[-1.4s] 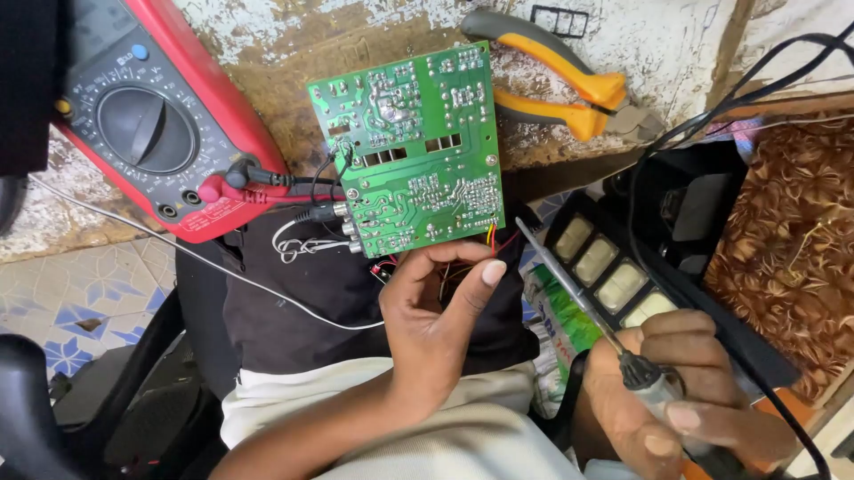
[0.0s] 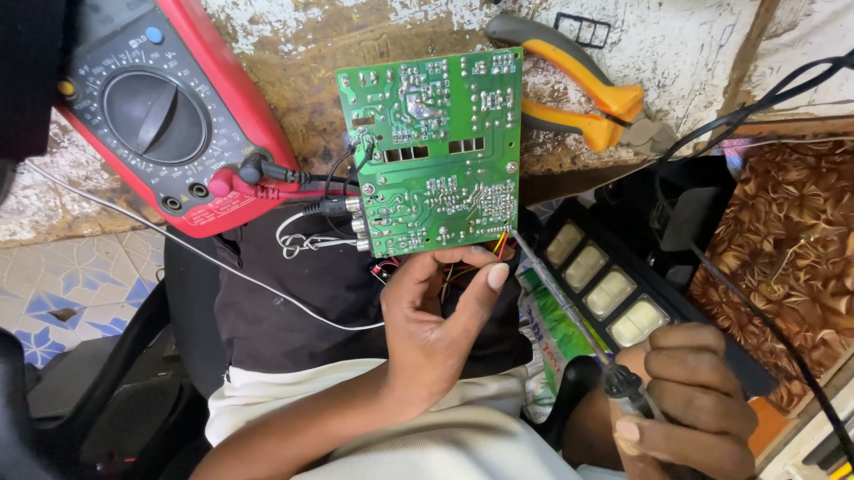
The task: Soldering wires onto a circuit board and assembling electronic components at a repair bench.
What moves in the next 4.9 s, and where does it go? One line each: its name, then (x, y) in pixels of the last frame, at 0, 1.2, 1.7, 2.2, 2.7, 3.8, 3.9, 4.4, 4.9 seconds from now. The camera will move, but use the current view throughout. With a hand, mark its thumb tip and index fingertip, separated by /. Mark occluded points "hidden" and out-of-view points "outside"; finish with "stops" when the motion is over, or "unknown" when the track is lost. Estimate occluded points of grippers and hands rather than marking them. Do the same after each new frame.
soldering iron: (619, 380) (600, 379) (674, 390) (691, 365) (676, 359) (636, 369) (636, 368) (636, 369) (644, 368)
right hand: (657, 449)/(632, 424) (598, 432)/(589, 417) (736, 383)/(723, 388) (713, 377)/(740, 392) (691, 380)/(735, 383) (628, 381)/(657, 421) (614, 385)/(651, 418) (659, 409)/(654, 421) (705, 425)/(690, 411)

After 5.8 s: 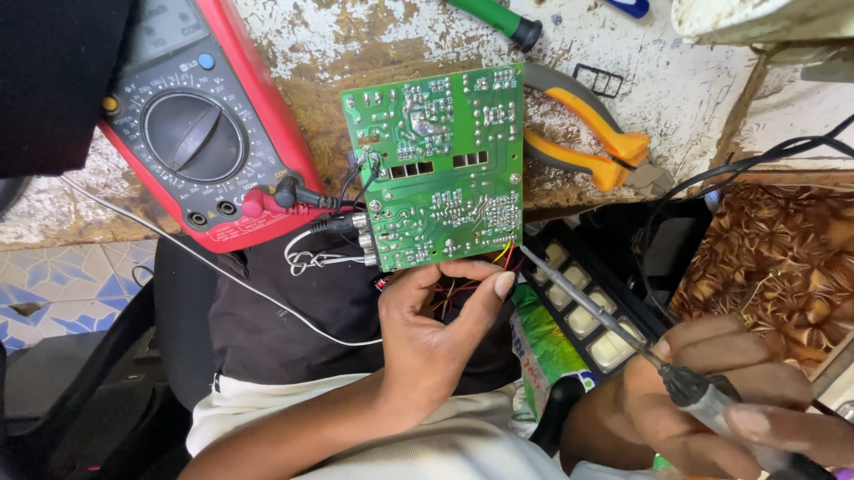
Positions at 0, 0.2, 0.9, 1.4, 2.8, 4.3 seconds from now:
soldering iron: (678, 380) (679, 373) (677, 370) (697, 367) (746, 388) (705, 354)
left hand: (503, 273)/(499, 283) (503, 275)/(500, 282) (503, 276)/(499, 280) (502, 275)/(498, 282) (516, 276)/(502, 311) (507, 275)/(502, 289)
right hand: (741, 471)/(729, 403) (747, 460)/(726, 394) (740, 453)/(748, 399) (771, 446)/(759, 378) (835, 467)/(765, 403) (811, 432)/(770, 362)

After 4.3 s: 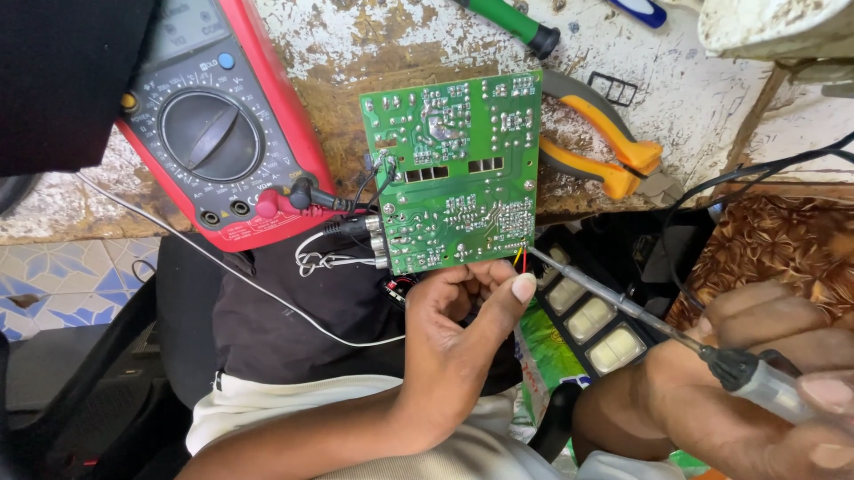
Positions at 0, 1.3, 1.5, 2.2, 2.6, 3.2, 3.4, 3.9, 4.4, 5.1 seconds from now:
soldering iron: (723, 364) (720, 360) (721, 360) (739, 368) (733, 356) (750, 371) (753, 363) (803, 376) (702, 381) (604, 303)
thin red wire: (524, 264) (525, 264) (526, 264) (525, 262) (526, 263) (522, 263) (522, 264) (523, 272) (533, 311) (521, 349)
left hand: (524, 280)/(517, 294) (524, 276)/(515, 298) (525, 277)/(516, 297) (520, 279)/(515, 291) (520, 280)/(516, 287) (515, 280)/(512, 289) (515, 281)/(510, 288) (516, 290)/(509, 293) (519, 321)/(522, 313) (505, 356)/(508, 353)
right hand: (835, 446)/(790, 374) (835, 440)/(790, 366) (836, 440)/(792, 368) (853, 444)/(786, 394) (853, 437)/(801, 361) (822, 438)/(813, 410) (812, 433)/(815, 416) outside/(797, 425) (671, 457)/(715, 440) (555, 353)/(563, 339)

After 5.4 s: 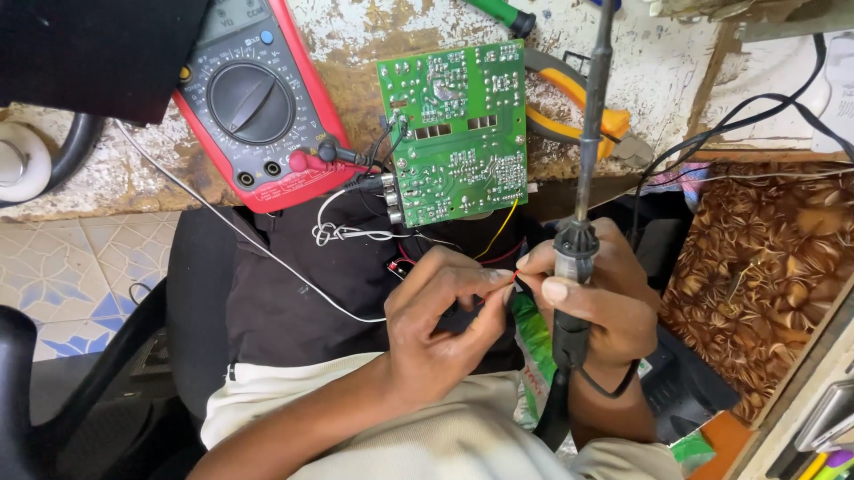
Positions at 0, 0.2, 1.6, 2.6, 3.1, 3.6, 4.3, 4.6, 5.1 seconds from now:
soldering iron: (576, 240) (585, 227) (687, 295) (709, 290) (643, 232) (551, 129) (542, 146) (575, 160) (592, 203)
green circuit board: (455, 131) (455, 131) (455, 131) (455, 131) (455, 131) (456, 126) (457, 127) (461, 133) (486, 158)
thin red wire: (515, 276) (515, 265) (510, 211) (533, 245) (527, 260) (486, 261) (411, 273) (401, 271) (413, 278)
left hand: (503, 285)/(505, 277) (504, 272)/(501, 269) (510, 226)/(509, 225) (529, 257)/(520, 264) (517, 268)/(507, 264) (486, 266)/(477, 265) (393, 267)/(384, 265) (382, 272)/(377, 272) (400, 254)/(387, 253)
right hand: (553, 282)/(531, 260) (550, 279)/(542, 257) (721, 345)/(753, 352) (788, 357)/(798, 379) (621, 309)/(648, 272) (518, 186)/(528, 146) (481, 205)/(517, 177) (512, 209)/(550, 190) (519, 228)/(568, 225)

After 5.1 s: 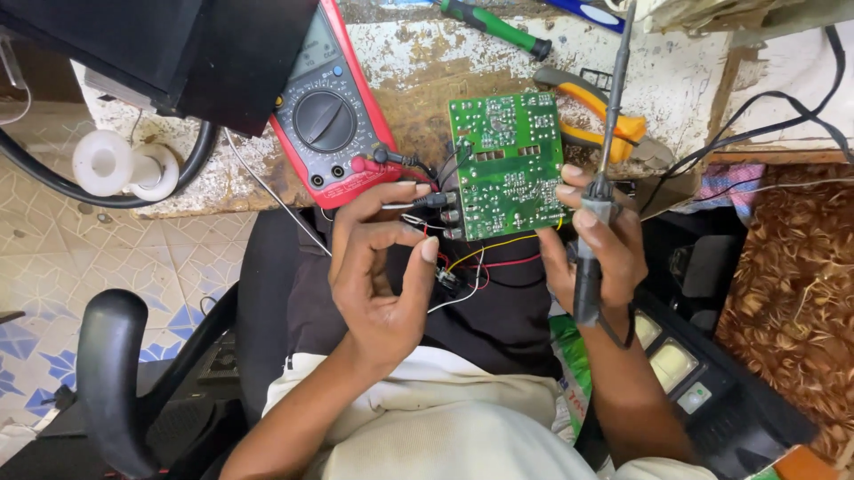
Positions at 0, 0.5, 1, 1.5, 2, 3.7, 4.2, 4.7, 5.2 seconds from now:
soldering iron: (598, 193) (562, 211) (585, 223) (658, 272) (713, 276) (762, 324) (720, 281) (714, 249) (713, 252)
green circuit board: (508, 164) (506, 148) (489, 144) stops
thin red wire: (443, 257) (433, 159) (454, 236) (528, 229) (524, 218) (520, 219) (518, 214) stops
left hand: (432, 237)/(422, 237) (429, 169)/(426, 178) (449, 248)/(444, 248) (525, 234)/(516, 248) (522, 222)/(512, 235) (513, 224)/(502, 236) stops
right hand: (536, 220)/(576, 211) (508, 231)/(542, 233) (542, 270)/(571, 247) (647, 310)/(676, 302) (713, 298)/(733, 309) (826, 383)/(817, 356) (790, 309)/(783, 316) (764, 267)/(766, 265) (770, 273)/(770, 276)

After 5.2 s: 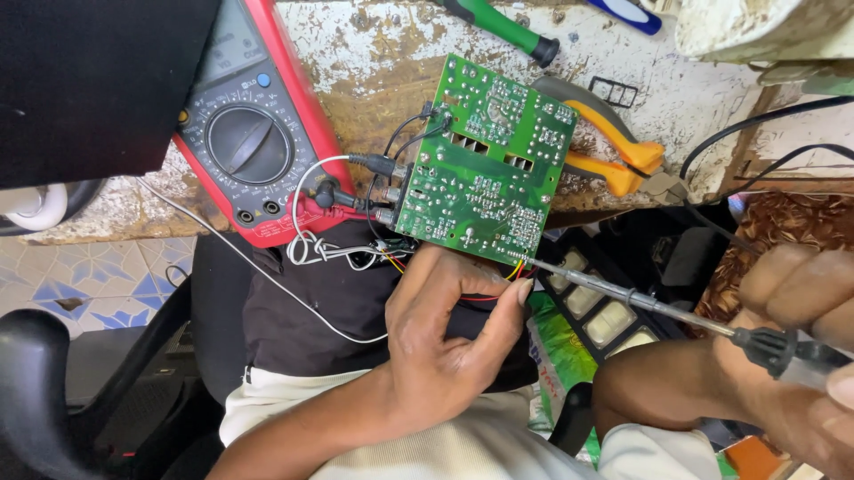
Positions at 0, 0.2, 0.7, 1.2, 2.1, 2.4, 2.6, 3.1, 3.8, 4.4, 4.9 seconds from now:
soldering iron: (754, 343) (753, 340) (751, 340) (751, 337) (753, 335) (755, 334) (756, 334) (773, 342) (781, 354) (779, 357) (779, 365)
left hand: (517, 282)/(503, 296) (516, 280)/(500, 297) (515, 281)/(499, 297) (518, 279)/(502, 296) (516, 280)/(500, 296) (520, 278)/(501, 294) (521, 280)/(502, 296) (526, 291)/(506, 290) (484, 298)/(505, 269) (508, 292)/(501, 284) (527, 291)/(516, 292)
right hand: (833, 400)/(821, 381) (826, 393)/(819, 381) (836, 401)/(819, 376) (819, 395)/(825, 381) (817, 390)/(832, 373) (814, 384)/(826, 373) (825, 381)/(822, 370) outside/(821, 355) outside/(820, 362) outside/(822, 376) outside/(823, 372)

